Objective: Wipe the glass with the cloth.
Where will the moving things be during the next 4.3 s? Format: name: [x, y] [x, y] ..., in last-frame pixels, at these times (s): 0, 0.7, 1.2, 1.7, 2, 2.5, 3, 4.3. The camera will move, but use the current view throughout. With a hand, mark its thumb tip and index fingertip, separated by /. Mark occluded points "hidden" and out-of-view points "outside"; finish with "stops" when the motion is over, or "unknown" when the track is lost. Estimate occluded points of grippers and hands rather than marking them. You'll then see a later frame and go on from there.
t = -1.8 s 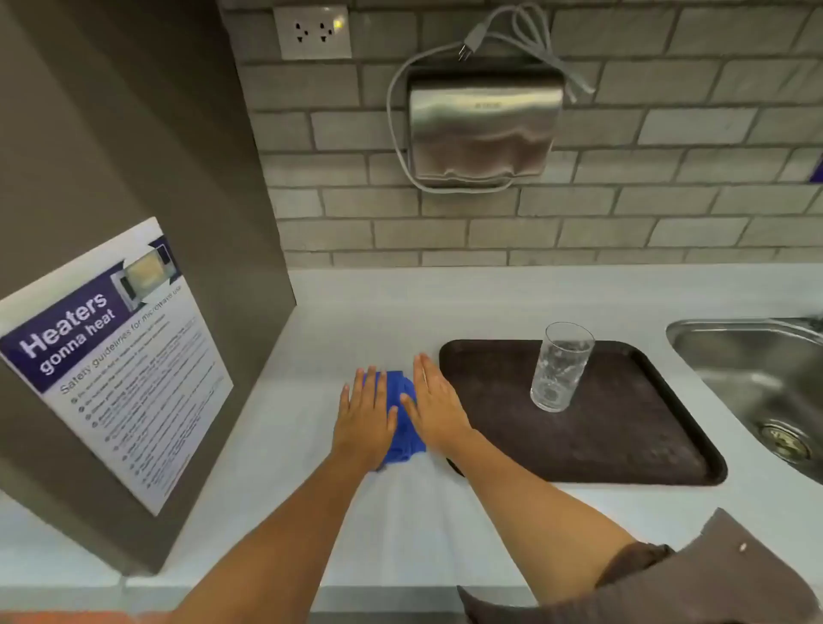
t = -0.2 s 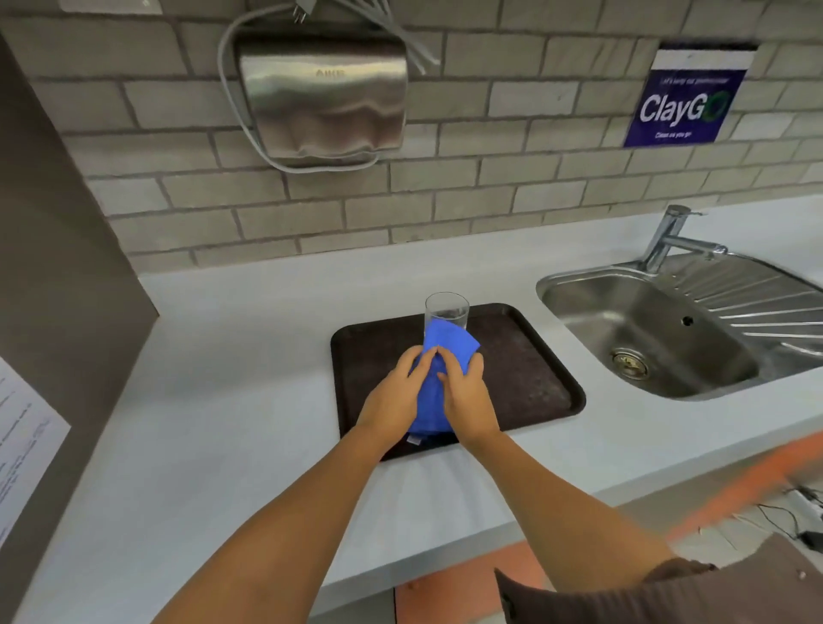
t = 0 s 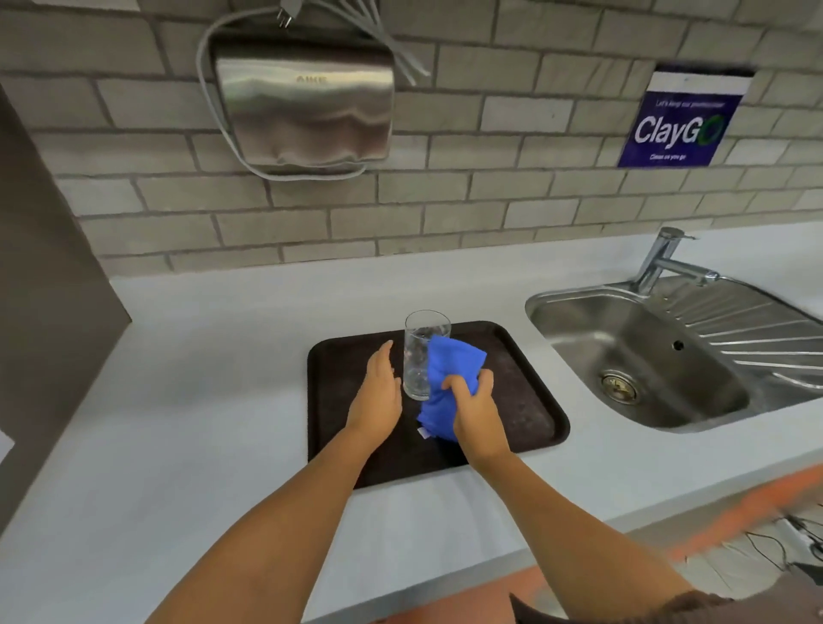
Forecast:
blue cloth: [449, 387] [424, 373] [382, 365] [392, 361] [407, 345] [383, 365] [386, 366] [420, 351]
clear drinking glass: [423, 355] [399, 355] [364, 340] [383, 332] [388, 333] [364, 338] hidden [398, 338]
left hand: [395, 386]/[386, 343] [420, 357]/[407, 348] [389, 339]/[392, 338] [384, 337]/[390, 330] [382, 332]/[401, 341] [377, 358]/[373, 345] unknown
right hand: [432, 399]/[444, 397] [425, 360]/[419, 331] [383, 340]/[383, 307] [395, 330]/[387, 302] [410, 309]/[405, 299] [382, 336]/[384, 300] [384, 333]/[383, 298] [413, 317]/[413, 289]

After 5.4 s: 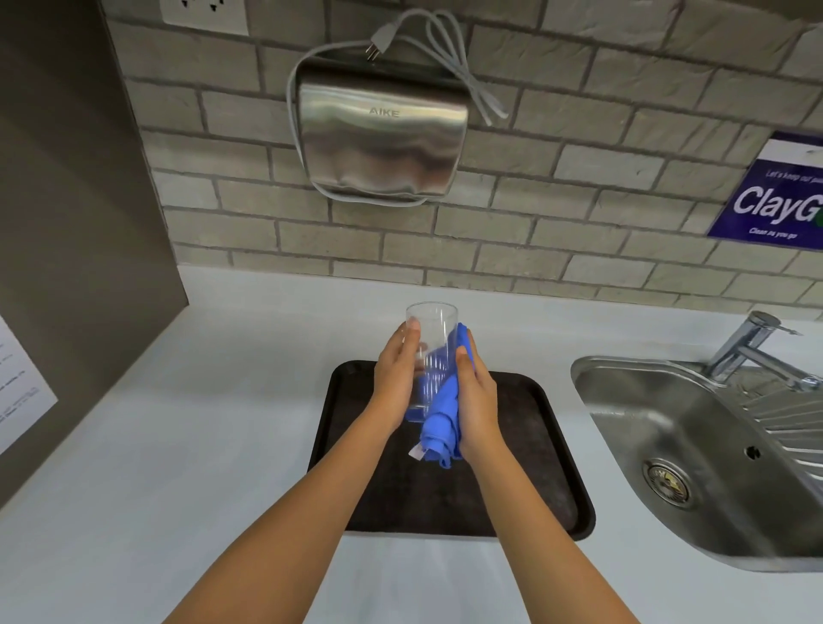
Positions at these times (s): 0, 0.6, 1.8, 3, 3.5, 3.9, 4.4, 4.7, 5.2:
blue cloth: [444, 403] [451, 396] [447, 407] [444, 424] [427, 416] [426, 399] [451, 404] [441, 422] [429, 407]
left hand: [413, 323]/[419, 324] [438, 348]/[415, 326] [449, 341]/[414, 324] [428, 313]/[434, 326] [433, 342]/[412, 339] [430, 332]/[443, 348] [440, 335]/[453, 352] [436, 317]/[427, 312] [428, 332]/[440, 346]
right hand: [456, 350]/[453, 337] [464, 354]/[466, 330] [452, 360]/[466, 327] [465, 372]/[434, 380] [433, 379]/[442, 349] [428, 363]/[435, 330] [463, 348]/[430, 362] [467, 371]/[433, 376] [429, 372]/[440, 333]

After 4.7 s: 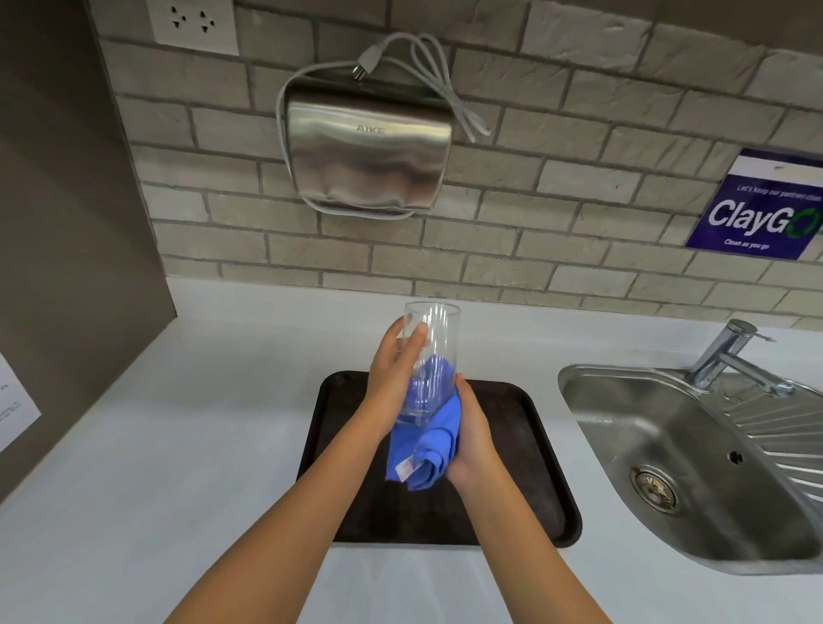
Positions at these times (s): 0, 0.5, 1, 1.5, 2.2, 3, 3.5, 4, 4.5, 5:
blue cloth: [428, 431] [415, 416] [427, 399] [439, 438] [423, 408] [450, 404] [440, 425] [437, 406] [441, 419] [413, 429]
clear drinking glass: [427, 363] [410, 369] [417, 361] [426, 363] [410, 378] [426, 387] [428, 389] [414, 396] [415, 376] [403, 364]
left hand: [422, 327]/[414, 323] [414, 342]/[427, 356] [423, 334]/[443, 345] [414, 323]/[432, 332] [420, 348]/[431, 353] [432, 341]/[447, 353] [433, 364]/[413, 353] [418, 352]/[432, 360] [403, 329]/[429, 342] [420, 340]/[394, 336]
right hand: [453, 379]/[421, 386] [414, 381]/[425, 343] [423, 357]/[430, 321] [455, 378]/[423, 385] [432, 360]/[437, 327] [465, 351]/[430, 360] [455, 367]/[456, 352] [453, 352]/[445, 343] [449, 363]/[421, 372] [432, 379]/[437, 350]

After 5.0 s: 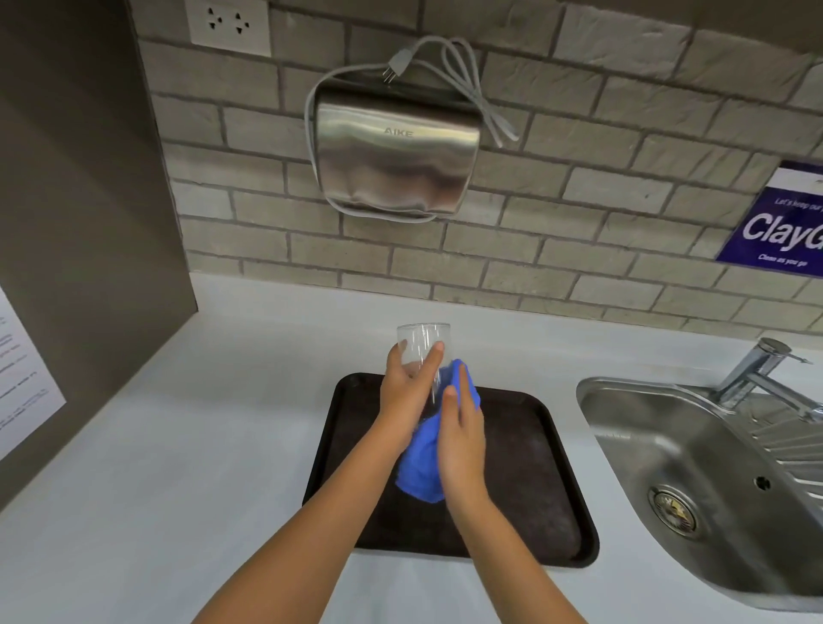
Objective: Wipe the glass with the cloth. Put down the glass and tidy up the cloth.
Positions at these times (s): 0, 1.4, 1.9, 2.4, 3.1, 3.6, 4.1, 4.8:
blue cloth: [430, 437] [459, 417] [451, 439] [437, 473] [439, 436] [316, 445] [251, 470] [273, 457]
clear drinking glass: [422, 371] [434, 389] [426, 368] [421, 383] [427, 405] [427, 414] stops
left hand: [439, 346]/[412, 340] [439, 342]/[447, 356] [414, 335]/[426, 343] [430, 356]/[409, 348] [424, 382]/[436, 393] [315, 396]/[340, 405] [251, 431]/[252, 433] [256, 423]/[270, 419]
right hand: [450, 387]/[457, 358] [468, 363]/[440, 372] [476, 395]/[441, 394] [456, 425]/[440, 437] [427, 426]/[444, 385] [319, 409]/[328, 372] [276, 442]/[265, 432] [274, 456]/[290, 420]

